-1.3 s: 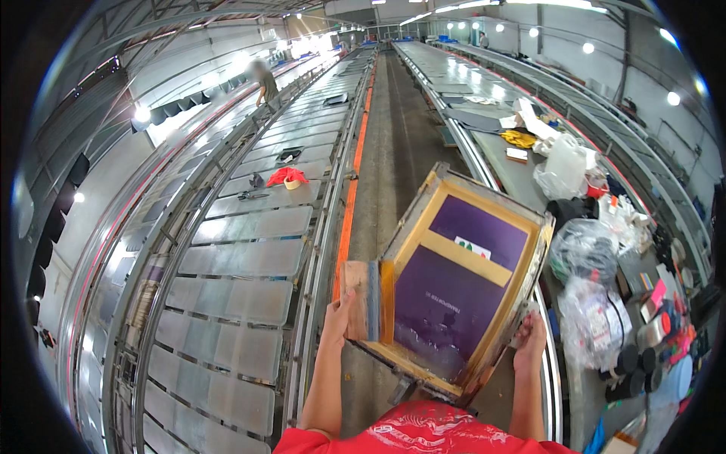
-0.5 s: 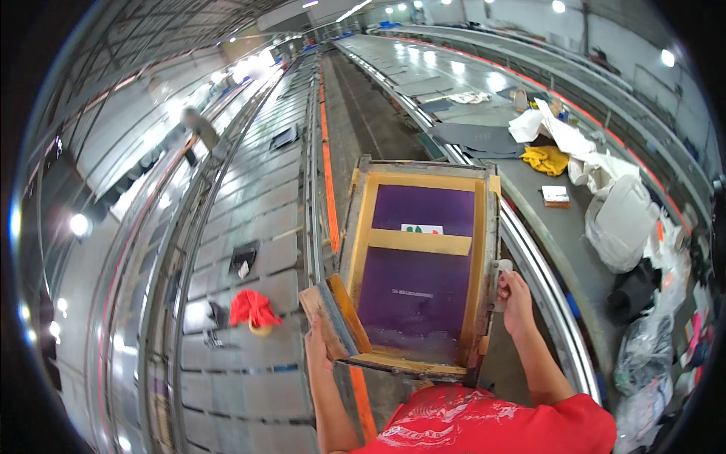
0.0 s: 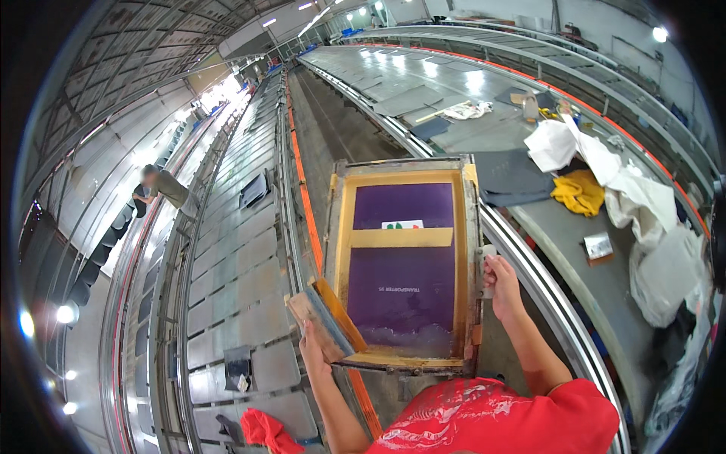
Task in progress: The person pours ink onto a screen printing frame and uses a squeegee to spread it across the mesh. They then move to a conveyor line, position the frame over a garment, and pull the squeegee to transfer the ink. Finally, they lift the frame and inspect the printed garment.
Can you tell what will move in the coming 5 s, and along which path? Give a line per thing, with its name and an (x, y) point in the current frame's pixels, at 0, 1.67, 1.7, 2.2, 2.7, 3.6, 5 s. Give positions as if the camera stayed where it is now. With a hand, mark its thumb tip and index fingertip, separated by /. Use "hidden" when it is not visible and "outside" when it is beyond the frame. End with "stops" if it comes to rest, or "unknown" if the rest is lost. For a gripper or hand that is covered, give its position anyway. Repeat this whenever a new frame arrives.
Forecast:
screen printing frame with purple mesh: (402, 263) (326, 119) (325, 117) (331, 102) (343, 83) (375, 82) (377, 84)
wooden squeegee: (324, 322) (287, 145) (286, 142) (294, 117) (314, 95) (361, 91) (366, 98)
left hand: (307, 323)/(319, 323) (280, 139)/(283, 149) (279, 136)/(283, 145) (289, 110)/(290, 119) (310, 89)/(312, 95) (359, 86)/(362, 93) (362, 99)/(367, 96)
right hand: (490, 261)/(493, 273) (347, 101)/(344, 104) (345, 99)/(343, 102) (347, 90)/(344, 92) (356, 74)/(362, 76) (395, 90)/(398, 91) (393, 92)/(397, 94)

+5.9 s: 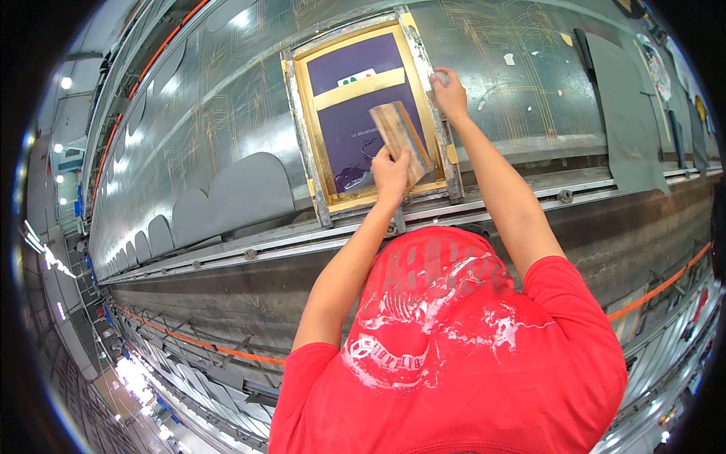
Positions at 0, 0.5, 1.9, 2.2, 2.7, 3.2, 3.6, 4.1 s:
wooden squeegee: (402, 142) (352, 162) (404, 176) (367, 182) (374, 165) (365, 110) (379, 168) (373, 110)
left hand: (406, 150)/(404, 148) (354, 169)/(352, 167) (392, 196)/(403, 173) (348, 196)/(354, 179) (363, 172)/(365, 159) (352, 120)/(356, 110) (366, 183)/(378, 166) (353, 122)/(361, 107)
right hand: (431, 75)/(437, 71) (431, 76)/(436, 71) (432, 76)/(437, 70) (436, 72)/(439, 68) (434, 80)/(440, 73) (379, 101)/(379, 79) (411, 176)/(399, 159) (399, 116)/(388, 101)

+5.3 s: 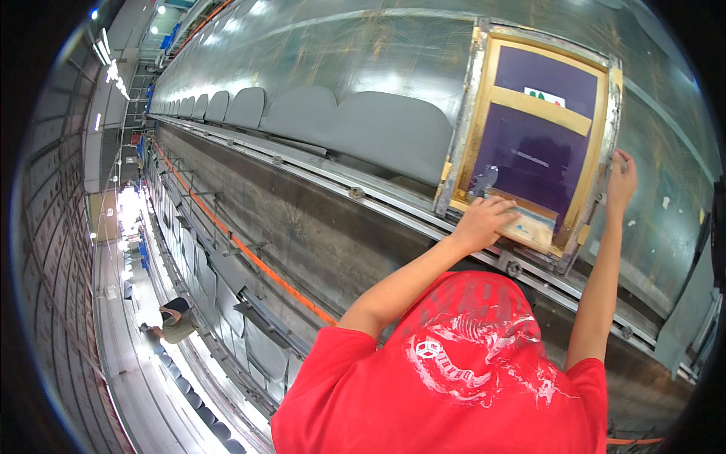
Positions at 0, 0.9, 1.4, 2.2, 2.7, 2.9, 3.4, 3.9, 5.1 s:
screen printing frame with purple mesh: (533, 136) (530, 149) (544, 151) (544, 151) (544, 151) (542, 145) (441, 105) stops
wooden squeegee: (520, 221) (520, 223) (517, 231) (533, 199) (527, 215) (524, 218) (418, 174) (403, 193) (422, 162)
left hand: (497, 230)/(517, 214) (500, 232)/(517, 218) (497, 232)/(518, 223) (512, 199)/(532, 191) (506, 220)/(528, 207) (498, 229)/(522, 212) (393, 184)/(412, 166) (375, 196)/(396, 183) (401, 166)/(417, 153)
right hand: (616, 152)/(617, 150) (612, 166)/(613, 162) (614, 170)/(615, 168) (551, 231)/(556, 207) (618, 174)/(618, 171) (626, 163)/(626, 161) (527, 115)/(531, 115) (521, 117)/(524, 116) (529, 125)/(538, 122)

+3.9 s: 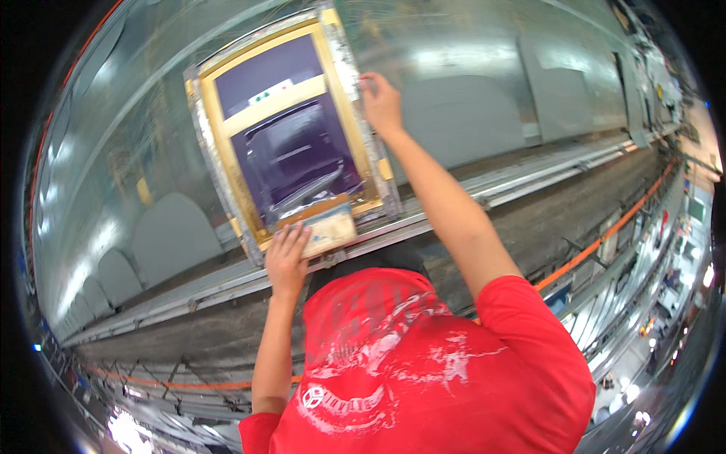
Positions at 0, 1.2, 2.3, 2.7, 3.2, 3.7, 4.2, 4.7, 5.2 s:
screen printing frame with purple mesh: (286, 128) (285, 129) (180, 188) (171, 191) (171, 191) (179, 186) (121, 234) (111, 244) (111, 244)
wooden squeegee: (318, 228) (309, 189) (204, 255) (186, 219) (192, 231) (195, 242) (148, 273) (143, 289) (114, 244)
left hand: (299, 250)/(306, 226) (295, 207)/(300, 186) (196, 279)/(194, 260) (177, 235)/(178, 218) (185, 244)/(186, 228) (192, 259)/(190, 241) (152, 288)/(145, 273) (144, 302)/(138, 290) (114, 254)/(112, 241)
right hand: (363, 82)/(363, 78) (373, 83)/(377, 73) (223, 140)/(225, 134) (186, 192)/(191, 166) (215, 241)/(202, 226) (230, 126)/(236, 116) (143, 185)/(149, 178) (134, 199)/(140, 193) (117, 247)/(113, 231)

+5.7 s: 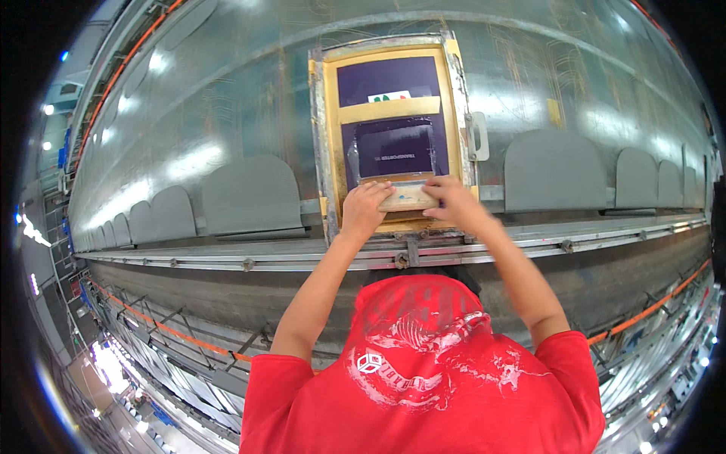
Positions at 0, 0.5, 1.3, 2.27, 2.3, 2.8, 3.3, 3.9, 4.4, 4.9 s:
screen printing frame with purple mesh: (391, 134) (393, 127) (266, 156) (257, 155) (257, 155) (257, 150) (182, 180) (175, 182) (175, 182) (195, 174)
wooden squeegee: (400, 194) (401, 202) (263, 219) (264, 205) (265, 205) (255, 210) (190, 223) (184, 215) (186, 208) (187, 220)
left hand: (384, 205)/(392, 188) (384, 218)/(393, 194) (252, 233)/(255, 219) (255, 211)/(260, 198) (254, 212)/(259, 199) (248, 223)/(247, 206) (189, 235)/(185, 221) (179, 222)/(180, 212) (180, 213)/(182, 205) (185, 229)/(183, 217)
right hand: (431, 203)/(429, 182) (484, 95)/(485, 92) (319, 118)/(324, 115) (286, 214)/(281, 199) (285, 211)/(282, 195) (309, 107)/(318, 104) (208, 151)/(215, 148) (197, 163)/(204, 151) (197, 218)/(192, 204) (218, 148)/(225, 141)

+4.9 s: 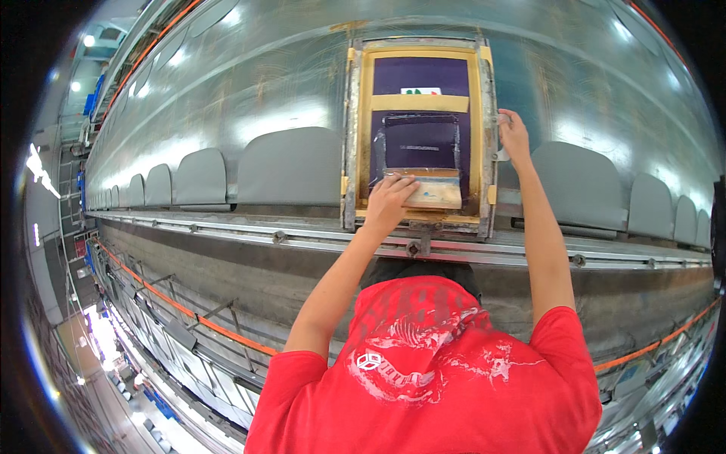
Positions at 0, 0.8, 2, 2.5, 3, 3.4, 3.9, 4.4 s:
screen printing frame with purple mesh: (419, 131) (321, 127) (312, 128) (293, 125) (221, 142) stops
wooden squeegee: (422, 190) (316, 194) (316, 181) (298, 189) (229, 193) (226, 208) (229, 140) (229, 182)
left hand: (408, 202)/(418, 184) (304, 209)/(309, 191) (303, 190)/(310, 175) (286, 204)/(286, 183) (222, 205)/(222, 190) (219, 214)/(222, 203) (219, 149)/(224, 139) (222, 189)/(225, 178)
right hand: (502, 117)/(504, 113) (393, 102)/(397, 102) (382, 127)/(393, 116) (366, 84)/(371, 83) (266, 113)/(269, 111) (276, 114)/(280, 112) (237, 149)/(238, 135) (266, 134)/(273, 125)

